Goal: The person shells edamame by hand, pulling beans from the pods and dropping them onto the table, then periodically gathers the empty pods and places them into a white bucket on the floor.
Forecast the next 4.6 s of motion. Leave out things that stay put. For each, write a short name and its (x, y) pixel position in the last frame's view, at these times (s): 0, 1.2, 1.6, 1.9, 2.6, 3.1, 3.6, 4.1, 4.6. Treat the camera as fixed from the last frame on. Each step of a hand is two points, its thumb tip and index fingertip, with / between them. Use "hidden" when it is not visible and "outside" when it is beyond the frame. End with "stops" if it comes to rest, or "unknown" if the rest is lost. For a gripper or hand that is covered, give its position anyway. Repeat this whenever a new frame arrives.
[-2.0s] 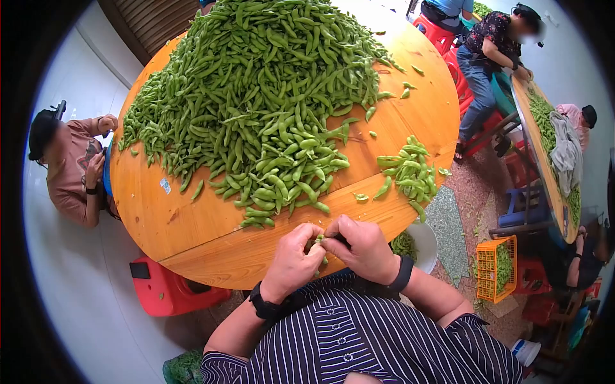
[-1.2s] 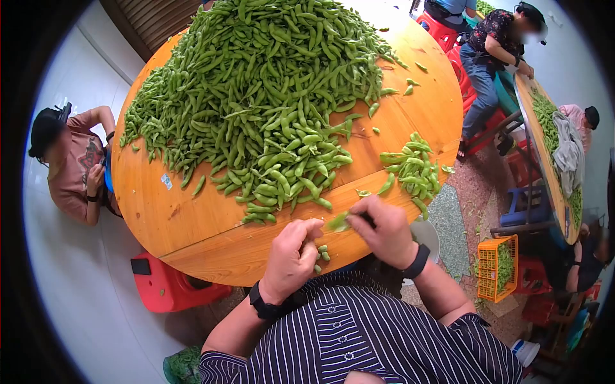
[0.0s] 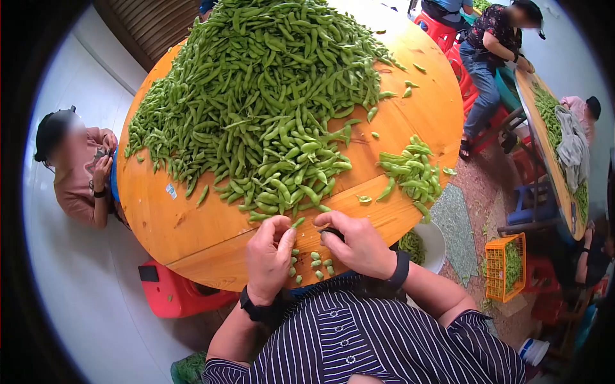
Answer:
green edamame pod: (297, 224) (318, 245) (315, 243) (315, 242) (312, 248) (316, 245) stops
left hand: (288, 228)/(286, 226) (305, 247)/(312, 246) (310, 252)/(306, 245) (306, 244)/(312, 244) (302, 237)/(312, 247) (312, 239)/(316, 244) (319, 250)/(317, 248) (313, 250)/(316, 247) (312, 248)/(313, 248)
right hand: (327, 234)/(320, 221) (330, 241)/(324, 237) (327, 238)/(324, 233) (330, 239)/(323, 236) (326, 245)/(320, 240) (324, 243)/(324, 239) (327, 250)/(326, 244) (326, 244)/(330, 242) (328, 246)/(332, 242)

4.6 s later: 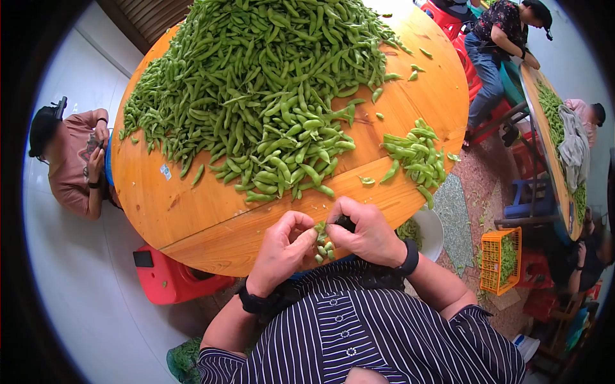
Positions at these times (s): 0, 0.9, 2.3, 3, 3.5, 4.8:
green edamame pod: (320, 229) (398, 150) hidden hidden hidden hidden
green edamame pod: hidden (284, 231) (314, 228) (318, 225) (318, 224) (313, 226)
left hand: (313, 231)/(313, 230) (279, 233)/(290, 219) (310, 232)/(309, 229) (311, 232)/(310, 233) (313, 227)/(309, 222) (307, 224)/(309, 226)
right hand: (330, 229)/(334, 225) (404, 161)/(404, 147) (325, 229)/(322, 221) (322, 228)/(320, 220) (324, 226)/(321, 221) (319, 226)/(320, 215)

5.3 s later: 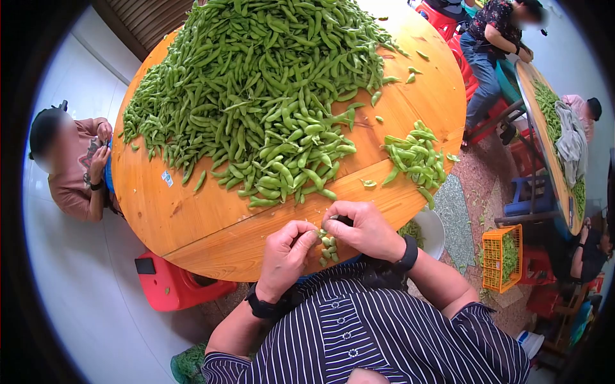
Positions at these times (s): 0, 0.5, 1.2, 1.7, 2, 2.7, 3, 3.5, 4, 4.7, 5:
green edamame pod: (328, 194) (328, 194) (328, 194) (328, 194) (328, 194) (328, 194) (328, 194) (325, 198) (320, 210) stops
left hand: (313, 234)/(316, 235) (314, 237)/(315, 234) (315, 232)/(314, 226) (323, 233)/(317, 230) (318, 226)/(319, 226) (317, 230)/(323, 224) (311, 231)/(316, 223) (316, 230)/(314, 225) (318, 217)/(316, 206) (316, 216)/(316, 212) (318, 220)/(315, 215)
right hand: (327, 225)/(326, 216) (329, 224)/(329, 220) (330, 227)/(324, 219) (332, 225)/(326, 212) (333, 225)/(327, 208) (335, 233)/(328, 224) (384, 194)/(379, 184) (336, 204)/(341, 197) (332, 211)/(333, 204) (336, 215)/(329, 212) (337, 215)/(330, 211)

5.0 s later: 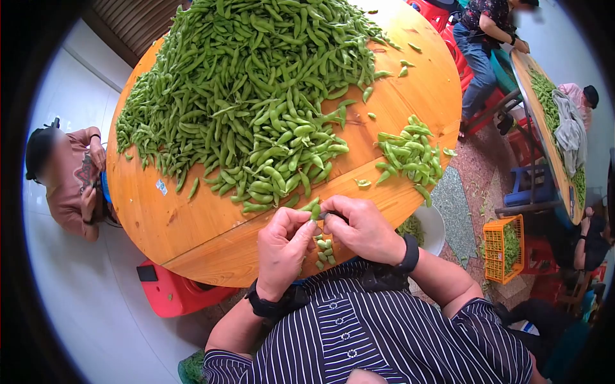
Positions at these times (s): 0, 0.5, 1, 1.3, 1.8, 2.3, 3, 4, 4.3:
green edamame pod: (315, 212) (318, 221) (317, 224) (315, 224) (318, 224) (317, 228) (376, 159) (364, 186) (364, 186)
green edamame pod: (308, 205) (308, 205) (308, 205) (308, 205) (308, 205) (308, 205) (308, 208) (315, 214) (317, 216)
left hand: (312, 224)/(308, 219) (310, 226)/(311, 224) (314, 230)/(311, 224) (309, 222)/(315, 223) (309, 222)/(313, 224) (318, 233)/(323, 215) (305, 224)/(302, 214) (317, 226)/(314, 220) (320, 230)/(313, 227)
right hand: (330, 218)/(324, 214) (328, 220)/(320, 214) (324, 225)/(325, 224) (322, 228)/(326, 223) (322, 229)/(315, 215) (321, 227)/(326, 221) (373, 173)/(376, 155) (331, 219)/(325, 213) (331, 219)/(326, 212)

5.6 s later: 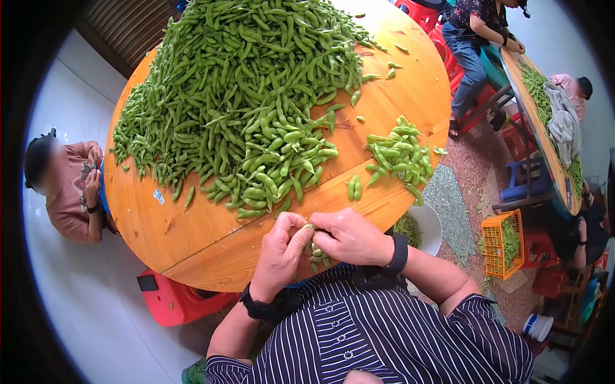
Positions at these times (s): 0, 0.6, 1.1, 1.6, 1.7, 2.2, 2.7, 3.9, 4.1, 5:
green edamame pod: (309, 228) (307, 238) (316, 228) (315, 225) (318, 222) (316, 230) (319, 228) (353, 150) stops
green edamame pod: (283, 206) (283, 206) (283, 206) (283, 206) (283, 206) (283, 206) (283, 206) (304, 220) (310, 224) (310, 232)
right hand: (318, 233)/(322, 232) (310, 238)/(313, 228) (316, 230)/(321, 228) (319, 228)/(319, 231) (320, 223)/(321, 224) (318, 229)/(315, 226) (322, 226)/(321, 223) (321, 226)/(315, 217) (321, 228)/(313, 220) (321, 229)/(314, 222)

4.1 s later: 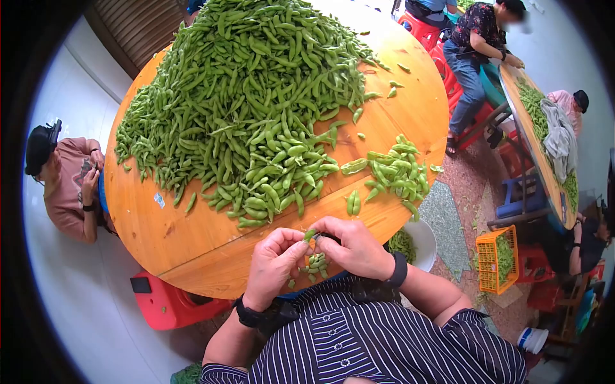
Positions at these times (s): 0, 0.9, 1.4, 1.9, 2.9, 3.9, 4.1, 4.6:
green edamame pod: (309, 235) (309, 243) (309, 252) (313, 243) (310, 247) stops
left hand: (302, 242)/(306, 238) (301, 244)/(308, 243) (302, 247)/(308, 251) (309, 250)/(306, 244) stops
right hand: (321, 240)/(313, 232) (321, 240)/(314, 234) (320, 248)/(315, 243) (322, 244)/(319, 238) (318, 244)/(316, 247) (314, 244)/(313, 248) (316, 246)/(315, 247) (321, 245)/(320, 244)

